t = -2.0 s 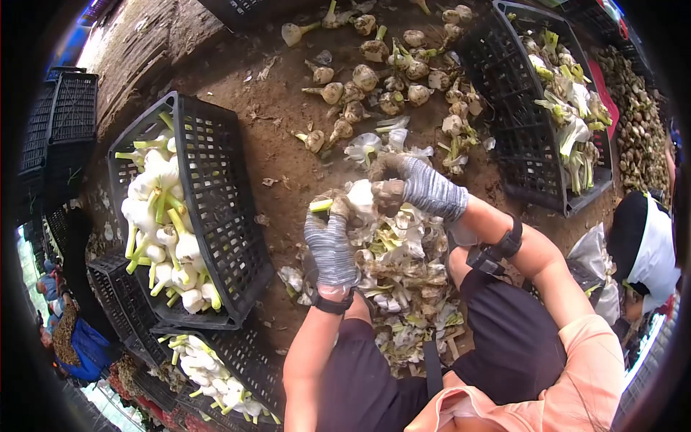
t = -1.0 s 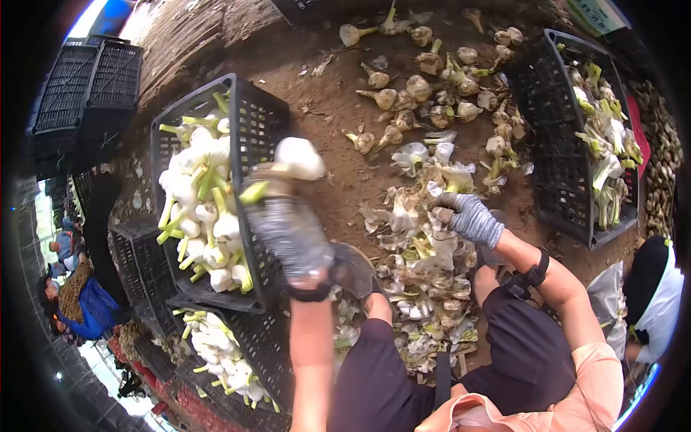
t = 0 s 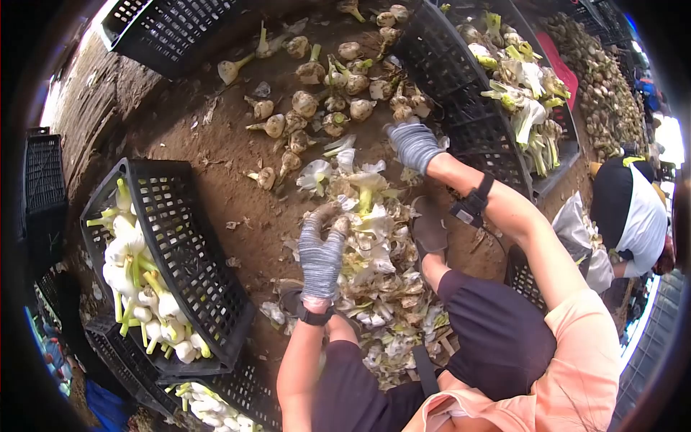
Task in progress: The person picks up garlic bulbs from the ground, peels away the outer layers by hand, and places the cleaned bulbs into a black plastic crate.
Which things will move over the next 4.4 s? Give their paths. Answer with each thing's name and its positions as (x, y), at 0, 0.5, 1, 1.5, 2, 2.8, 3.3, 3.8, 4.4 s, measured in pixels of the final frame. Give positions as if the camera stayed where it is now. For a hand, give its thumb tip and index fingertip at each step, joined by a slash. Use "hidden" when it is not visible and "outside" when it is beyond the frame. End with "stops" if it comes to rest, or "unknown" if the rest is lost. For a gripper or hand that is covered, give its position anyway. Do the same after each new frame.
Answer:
garlic bulb with green stem: (395, 132) (390, 154) (336, 221) (334, 225) (333, 225) (338, 249) (268, 218) hidden hidden
left hand: (344, 222)/(337, 207) (350, 220)/(337, 201) (352, 229)/(329, 200) (355, 238)/(327, 209) (294, 222)/(296, 211) (306, 246)/(317, 229) (240, 230)/(251, 216) (138, 258)/(140, 222) (294, 206)/(300, 194)
right hand: (397, 143)/(392, 132) (390, 160)/(384, 142) (357, 204)/(349, 184) (350, 212)/(339, 200) (355, 214)/(344, 189) (356, 232)/(350, 221) (387, 235)/(368, 204) (439, 125)/(441, 108) (417, 116)/(417, 105)

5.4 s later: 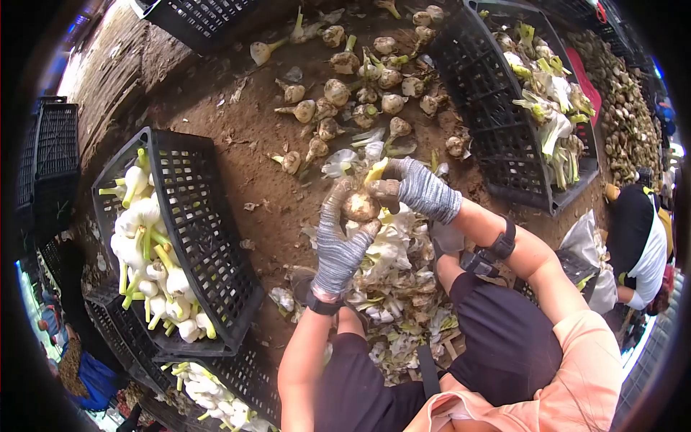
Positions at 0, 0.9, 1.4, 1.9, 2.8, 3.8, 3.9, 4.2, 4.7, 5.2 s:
garlic bulb with pale stem: (360, 205) (347, 205) (374, 226) (345, 202) (514, 117) hidden hidden hidden hidden hidden
small garlic bulb with green stem: (457, 145) (457, 145) (457, 145) (457, 145) (457, 145) (363, 200) (359, 202) (365, 207) (361, 209) (362, 213)
left hand: (376, 223)/(347, 184) (370, 215)/(336, 185) (355, 229)/(382, 222) (342, 215)/(339, 197) (378, 224)/(361, 188) (374, 208)/(356, 187) (375, 214)/(351, 185) (382, 222)/(356, 188) (342, 200)/(374, 210) (378, 219)/(359, 192)
right hand: (371, 188)/(364, 186) (368, 210)/(362, 180) (397, 180)/(387, 169) (395, 215)/(385, 209) (562, 126)/(485, 99) (385, 211)/(379, 181) (384, 197)/(376, 184) (376, 198)/(368, 185) (387, 204)/(379, 183) (388, 206)/(378, 191)

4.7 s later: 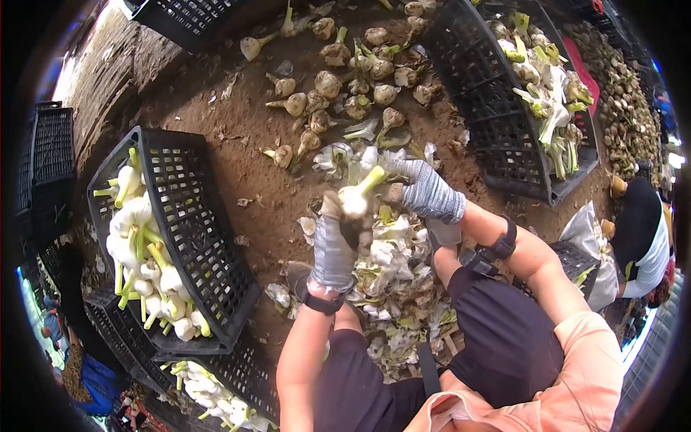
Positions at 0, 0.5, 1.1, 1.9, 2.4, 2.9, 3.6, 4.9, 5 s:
small garlic bulb with green stem: (353, 201) (353, 206) (366, 207) (365, 207) (360, 208) (355, 201) (338, 219) (396, 227) (405, 228)
garlic bulb with green stem: (392, 118) (392, 118) (392, 118) (392, 118) (392, 118) (392, 118) (391, 136) (385, 190) (386, 191)
left hand: (331, 191)/(365, 202) (369, 211)/(350, 184) (370, 228)/(355, 197) (352, 217)/(347, 205) (351, 215)/(349, 200) (341, 206)/(338, 191) (336, 190)/(342, 187) (383, 202)/(380, 188) (382, 205)/(386, 193)
right hand: (379, 195)/(370, 175) (380, 197)/(369, 182) (391, 193)/(379, 175) (374, 201)/(370, 190) (367, 202)/(364, 182) (365, 188)/(359, 180) (387, 120)/(387, 116) (399, 180)/(397, 181) (398, 181)/(393, 180)

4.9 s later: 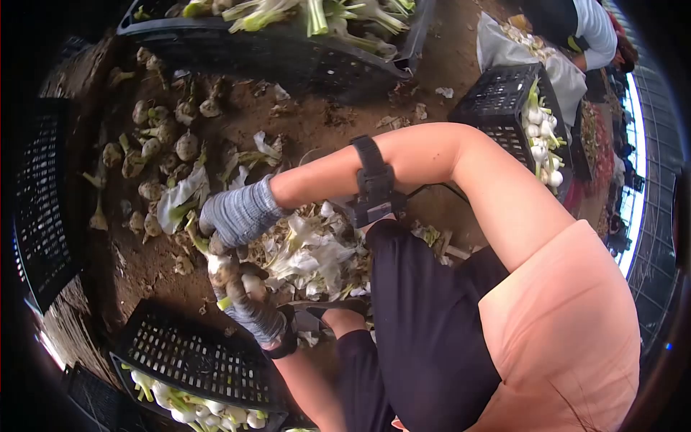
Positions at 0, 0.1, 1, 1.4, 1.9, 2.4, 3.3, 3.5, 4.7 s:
small garlic bulb with green stem: (252, 286) (254, 286) (247, 297) (249, 287) (257, 311) (248, 299) (246, 293) (246, 290) (252, 305)
garlic bulb with green stem: (220, 265) (222, 263) (227, 273) (225, 276) (231, 286) (226, 273) (234, 267) (230, 267) (255, 275)
left hand: (229, 273)/(225, 254) (227, 280)/(231, 255) (227, 291)/(226, 263) (251, 274)/(232, 261) (207, 296)/(244, 269) (231, 287)/(218, 266) (235, 278)/(221, 271) (241, 279)/(227, 273) (251, 295)/(238, 285)
right hand: (216, 252)/(225, 242) (220, 249)/(225, 240) (263, 207)/(247, 187) (229, 273)/(216, 251) (227, 264)/(224, 261) (226, 246)/(227, 239) (221, 254)/(227, 249) (225, 254)/(228, 245) (264, 228)/(259, 219)

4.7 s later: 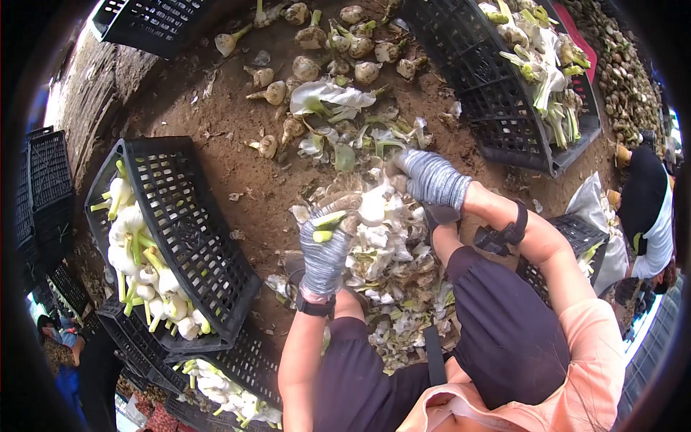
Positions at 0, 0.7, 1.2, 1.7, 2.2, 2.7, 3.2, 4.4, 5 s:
small garlic bulb with green stem: (348, 226) (340, 230) (340, 224) (575, 245) hidden hidden hidden hidden hidden
garlic bulb with green stem: (365, 206) (358, 204) (358, 197) (569, 220) hidden hidden hidden hidden hidden
garlic bulb with thin green stem: (267, 146) (267, 146) (267, 146) (267, 146) (251, 151) (316, 191) (334, 177) (324, 186) (333, 183)
left hand: (358, 217)/(351, 200) (340, 212)/(333, 197) (338, 203)/(331, 179) (279, 161)/(258, 143) (265, 154)/(254, 139) (312, 209)/(295, 179) (337, 192)/(326, 174) (337, 197)/(319, 164) (352, 201)/(324, 163)
right hand: (397, 182)/(395, 172) (365, 205)/(366, 184) (379, 161)/(359, 169) (585, 207)/(557, 206) (602, 260)/(605, 242) (386, 167)/(379, 131) (345, 168)/(343, 161) (355, 175)/(342, 161) (355, 189)/(342, 157)

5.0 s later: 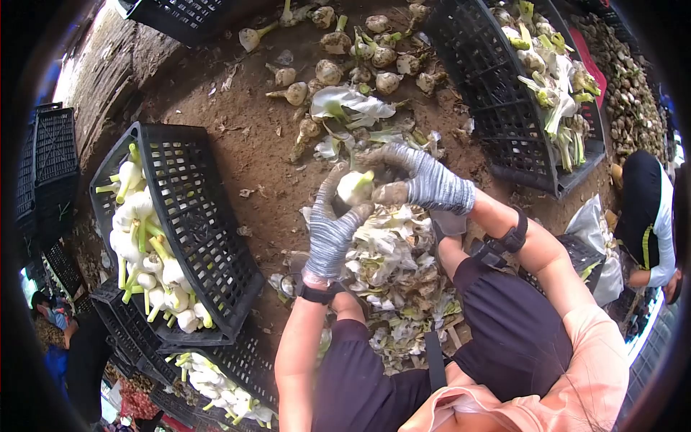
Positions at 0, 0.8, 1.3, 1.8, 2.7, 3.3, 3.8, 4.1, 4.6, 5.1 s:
garlic bulb with thin green stem: (354, 188) (362, 193) (354, 192) (366, 213) (366, 192) (370, 189) (344, 194) (330, 190) (336, 188) (277, 162)
left hand: (371, 207)/(346, 168) (355, 203)/(359, 181) (374, 205)/(343, 173) (362, 232)/(361, 182) (366, 204)/(350, 178) (370, 206)/(356, 188) (329, 201)/(347, 177) (318, 193)/(339, 164) (315, 189)/(326, 163) (266, 151)/(274, 147)
right hand: (377, 195)/(365, 164) (386, 186)/(373, 176) (386, 180)/(375, 182) (415, 162)/(402, 148) (375, 197)/(384, 193) (392, 192)/(393, 166) (389, 173)/(385, 138) (342, 139)/(347, 136) (353, 167)/(349, 170) (343, 115)/(330, 83)

